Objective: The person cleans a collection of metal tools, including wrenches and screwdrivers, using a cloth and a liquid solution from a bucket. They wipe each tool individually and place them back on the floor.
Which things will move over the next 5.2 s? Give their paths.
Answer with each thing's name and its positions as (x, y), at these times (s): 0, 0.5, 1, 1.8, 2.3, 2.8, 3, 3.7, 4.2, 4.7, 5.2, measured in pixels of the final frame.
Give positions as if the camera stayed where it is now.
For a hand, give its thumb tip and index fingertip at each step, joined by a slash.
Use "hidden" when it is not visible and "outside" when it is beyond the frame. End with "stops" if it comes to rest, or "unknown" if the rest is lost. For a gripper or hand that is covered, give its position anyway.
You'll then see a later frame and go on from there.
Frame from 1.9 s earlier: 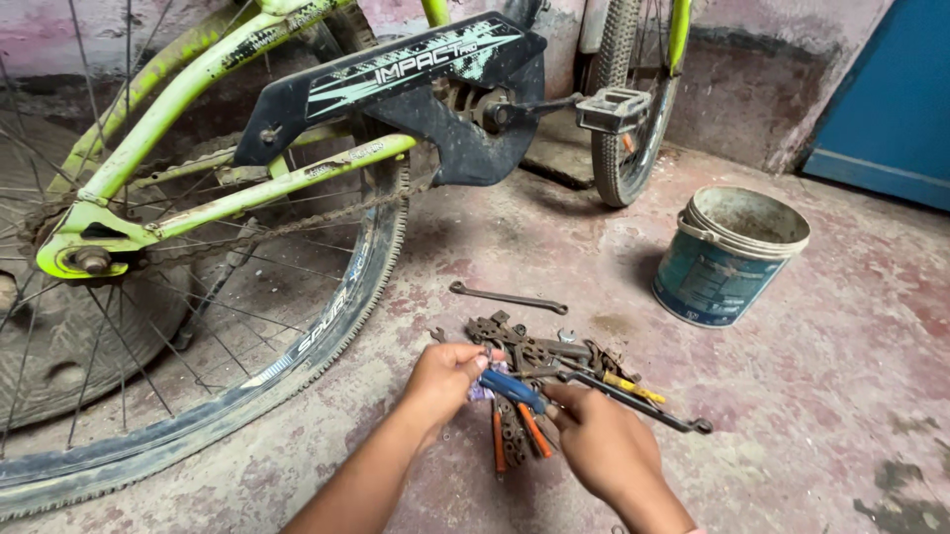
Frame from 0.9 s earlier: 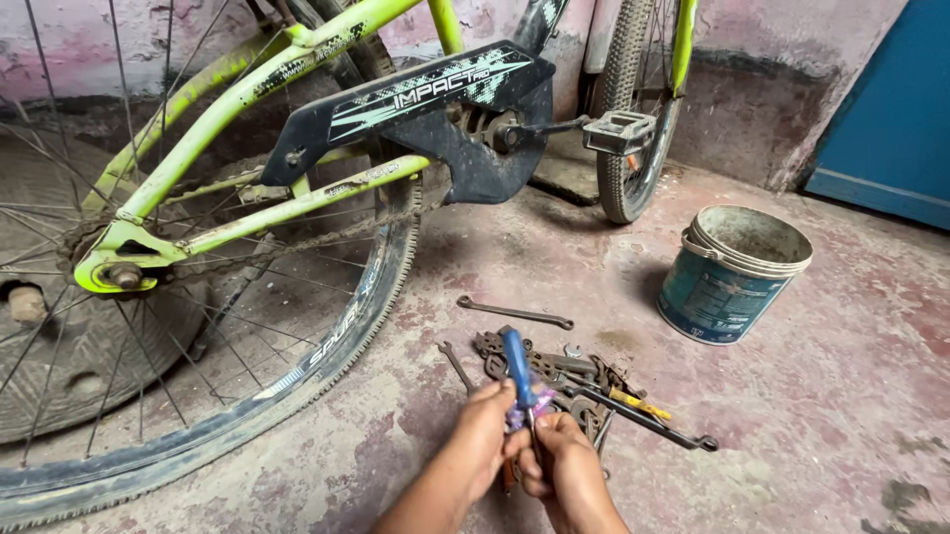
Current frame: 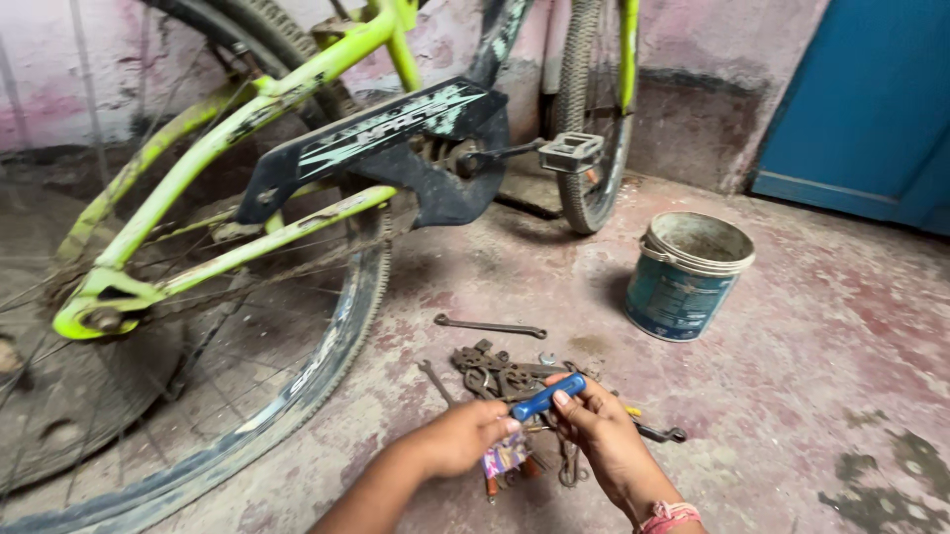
blue-handled screwdriver: (531, 406) (739, 377) (744, 284) (748, 249) (727, 258) (795, 313) (801, 319) (819, 337) (830, 367) (813, 368) (795, 362)
purple patterned cloth: (505, 454) (572, 420) (587, 410) (605, 398) (606, 400) (639, 397) (686, 334) (727, 337) (724, 382) (757, 379) (754, 382)
teal plastic bucket: (687, 277) (687, 277) (687, 277) (687, 277) (691, 280) (726, 350) (727, 352) (724, 356) (734, 380) (767, 407) (770, 412)
left hand: (515, 428)/(505, 440) (575, 412)/(564, 397) (618, 424)/(632, 387) (599, 410)/(614, 382) (601, 412)/(614, 383) (636, 422)/(656, 374) (699, 384)/(708, 325) (735, 375)/(751, 339) (747, 414)/(746, 392) (782, 419)/(783, 388) (777, 420)/(778, 392)
right hand: (557, 396)/(547, 390) (726, 398)/(726, 398) (728, 337)/(715, 301) (733, 292)/(720, 261) (708, 285)/(706, 283) (758, 355)/(753, 340) (777, 345)/(783, 315) (785, 349)/(784, 337) (814, 375)/(804, 361) (799, 364)/(797, 351) (786, 354)/(779, 337)

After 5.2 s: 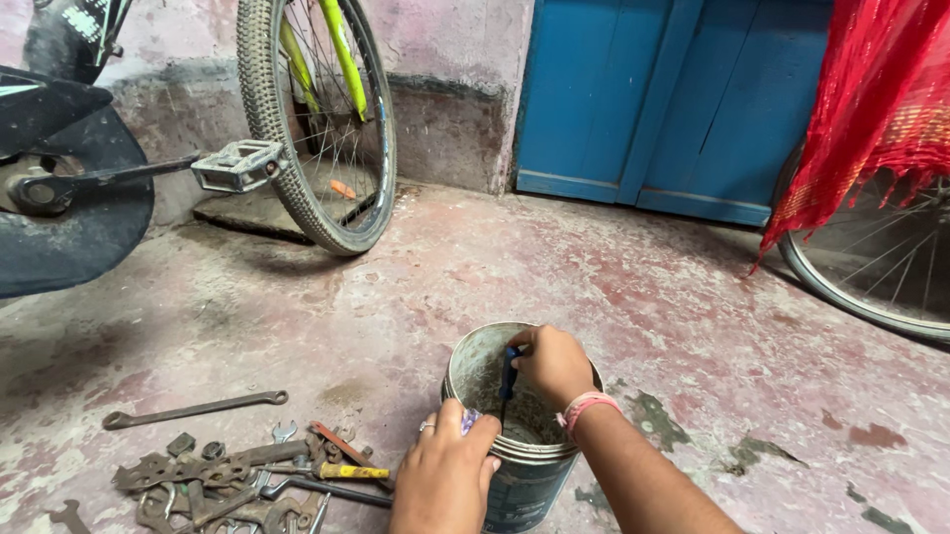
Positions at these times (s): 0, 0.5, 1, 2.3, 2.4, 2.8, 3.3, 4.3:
blue-handled screwdriver: (508, 384) (479, 385) hidden hidden hidden hidden hidden hidden
purple patterned cloth: (469, 421) (470, 419) (469, 421) outside outside outside outside outside
teal plastic bucket: (520, 430) (521, 428) (521, 430) (528, 413) stops
left hand: (495, 465)/(494, 427) (495, 464)/(496, 427) (479, 464)/(495, 423) outside outside outside outside outside
right hand: (519, 363)/(512, 344) (517, 362)/(519, 353) (512, 390)/(502, 385) outside outside outside outside outside

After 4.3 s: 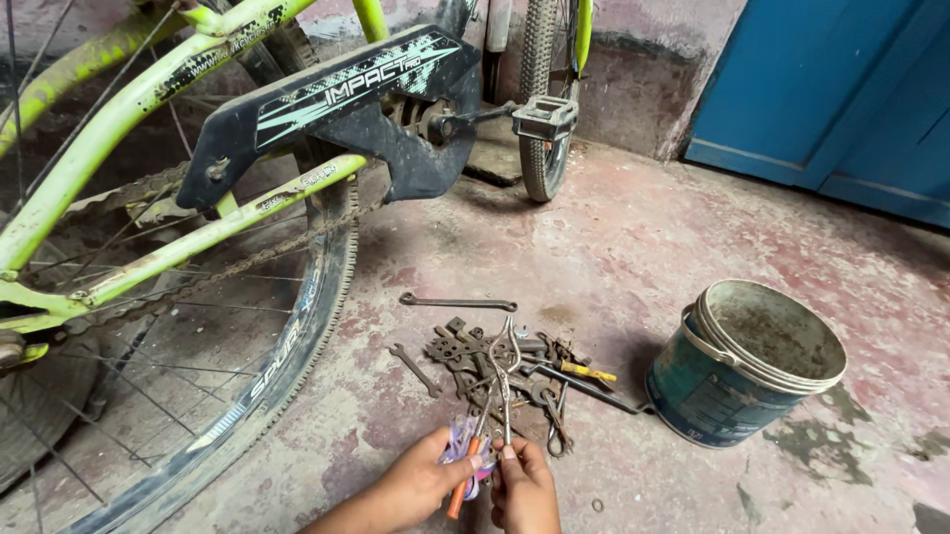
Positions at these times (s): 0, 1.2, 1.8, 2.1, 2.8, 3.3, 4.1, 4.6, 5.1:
purple patterned cloth: (465, 449) (431, 370) (474, 425) (458, 425) (453, 404) (475, 391) (534, 341) (567, 383) (641, 377)
orange-handled metal tongs: (497, 392) (516, 467) (479, 492) (468, 486) (481, 473) (521, 454) (597, 383) (663, 374) (702, 408)
left hand: (479, 459)/(480, 452) (421, 374)/(430, 367) (459, 408)/(476, 404) (449, 389)/(460, 392) (438, 388)/(451, 388) (452, 409)/(460, 393) (507, 347)/(511, 337) (578, 369)/(563, 374) (613, 386)/(619, 375)
right hand: (505, 450)/(495, 445) (507, 477)/(521, 468) (474, 494)/(474, 480) (459, 478)/(455, 475) (482, 471)/(480, 449) (500, 442)/(511, 449) (569, 363)/(572, 367) (647, 385)/(646, 372) (665, 398)/(661, 414)

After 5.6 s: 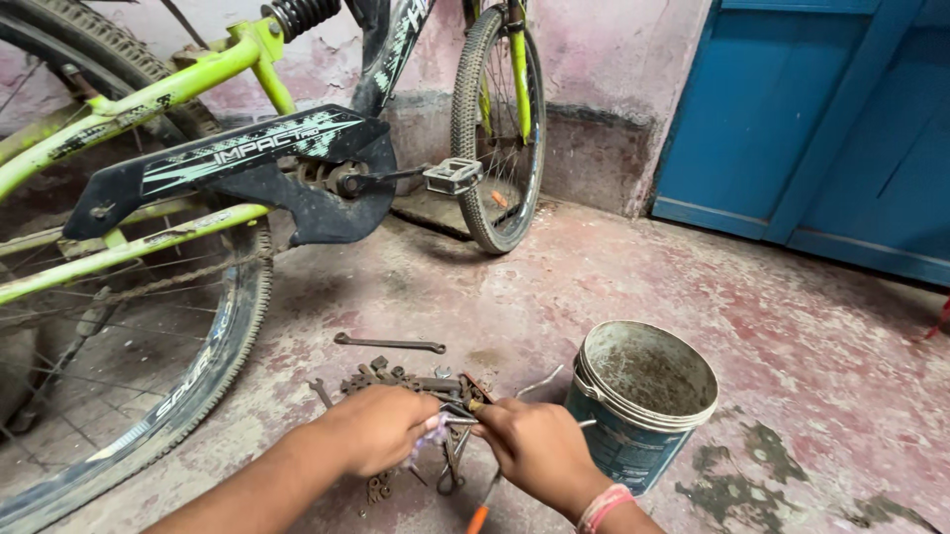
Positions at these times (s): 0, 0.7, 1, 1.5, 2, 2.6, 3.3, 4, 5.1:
purple patterned cloth: (430, 435) (443, 436) (401, 472) (403, 430) (388, 436) (373, 446) (443, 475) (401, 484) (437, 476)
orange-handled metal tongs: (490, 426) (499, 448) (492, 447) (509, 450) (499, 453) (494, 465) (491, 483) (467, 469) (483, 444)
left hand: (424, 431)/(423, 436) (417, 440)/(425, 434) (418, 442)/(413, 458) (383, 428)/(403, 421) (377, 435)/(391, 436) (370, 443)/(384, 438) (414, 487)/(433, 447) (393, 476)/(392, 482) (415, 486)/(417, 461)
right hand: (476, 435)/(482, 424) (486, 445)/(493, 459) (475, 451)/(486, 442) (489, 452)/(497, 445) (481, 458)/(494, 456) (476, 468)/(486, 466) (473, 476)/(485, 492) (445, 481)/(459, 478) (452, 459)/(479, 454)

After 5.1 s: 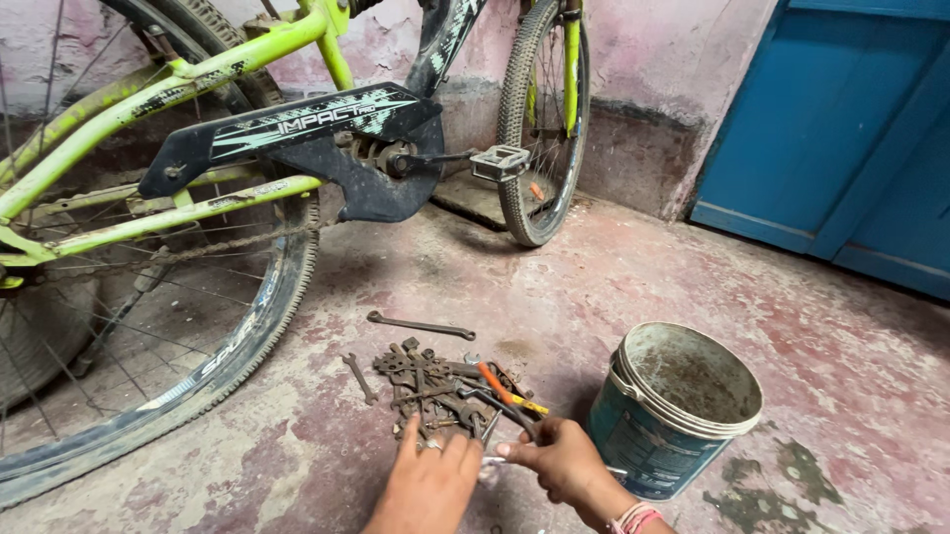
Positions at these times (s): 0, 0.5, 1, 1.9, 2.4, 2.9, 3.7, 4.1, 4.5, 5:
purple patterned cloth: (487, 464) (468, 484) (461, 466) (490, 467) (473, 514) (475, 476) (408, 471) (409, 431) (394, 441) (406, 447)
orange-handled metal tongs: (534, 439) (531, 437) (539, 440) (549, 443) (540, 451) (538, 453) (539, 453) (476, 479) (463, 487) (467, 494)
left hand: (465, 472)/(468, 447) (474, 470)/(470, 489) (435, 473)/(446, 461) (473, 490)/(476, 466) (485, 492)/(468, 504) (465, 487)/(460, 483) (413, 442)/(419, 471) (369, 427)/(402, 412) (389, 449)/(390, 426) (400, 446)/(401, 442)
right hand: (502, 450)/(527, 448) (491, 471)/(522, 435) (504, 456)/(537, 456) (507, 467)/(543, 446) (500, 485)/(534, 456) (490, 471)/(525, 459) (496, 464)/(529, 460) (439, 473)/(465, 490) (429, 476)/(452, 499) (425, 484)/(455, 507)

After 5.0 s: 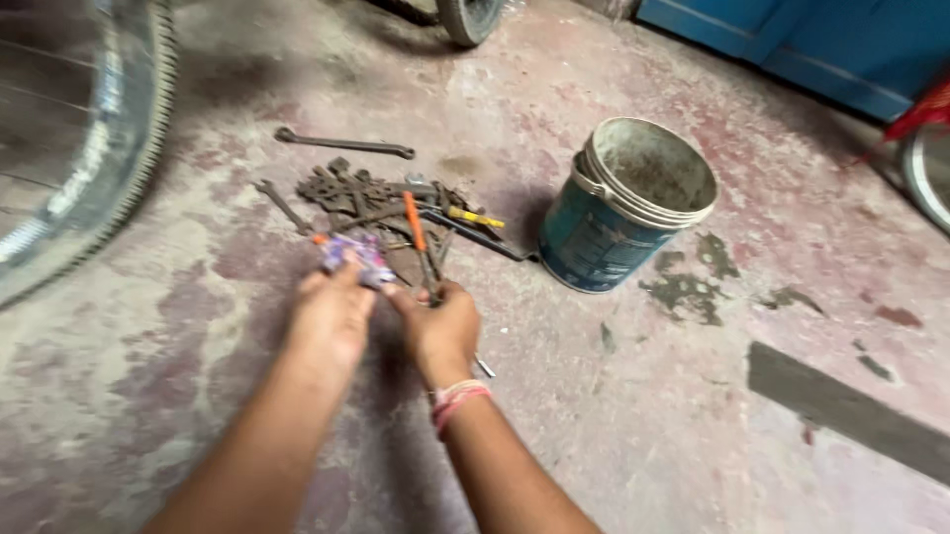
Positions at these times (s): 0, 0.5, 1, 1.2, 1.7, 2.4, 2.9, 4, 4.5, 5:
purple patterned cloth: (356, 260) (340, 267) (339, 263) (342, 261) (327, 251) (374, 265) (378, 267) (401, 263) (385, 267) (379, 268)
orange-handled metal tongs: (433, 297) (427, 309) (428, 312) (427, 308) (419, 311) (412, 310) (395, 307) (418, 281) (403, 285) (404, 286)
left hand: (350, 258)/(349, 255) (320, 256)/(328, 257) (324, 254)/(329, 253) (333, 256)/(337, 254) (303, 242)/(314, 243) (353, 253)/(371, 256) (369, 263)/(384, 266) (391, 258)/(399, 261) (374, 263)/(383, 272) (370, 263)/(379, 268)
right hand: (389, 289)/(425, 308) (382, 302)/(420, 317) (385, 302)/(421, 317) (382, 300)/(419, 317) (384, 315)/(407, 314) (416, 286)/(411, 292) (399, 288)/(395, 296) (431, 281)/(432, 282) (420, 285)/(426, 284) (420, 289)/(426, 288)

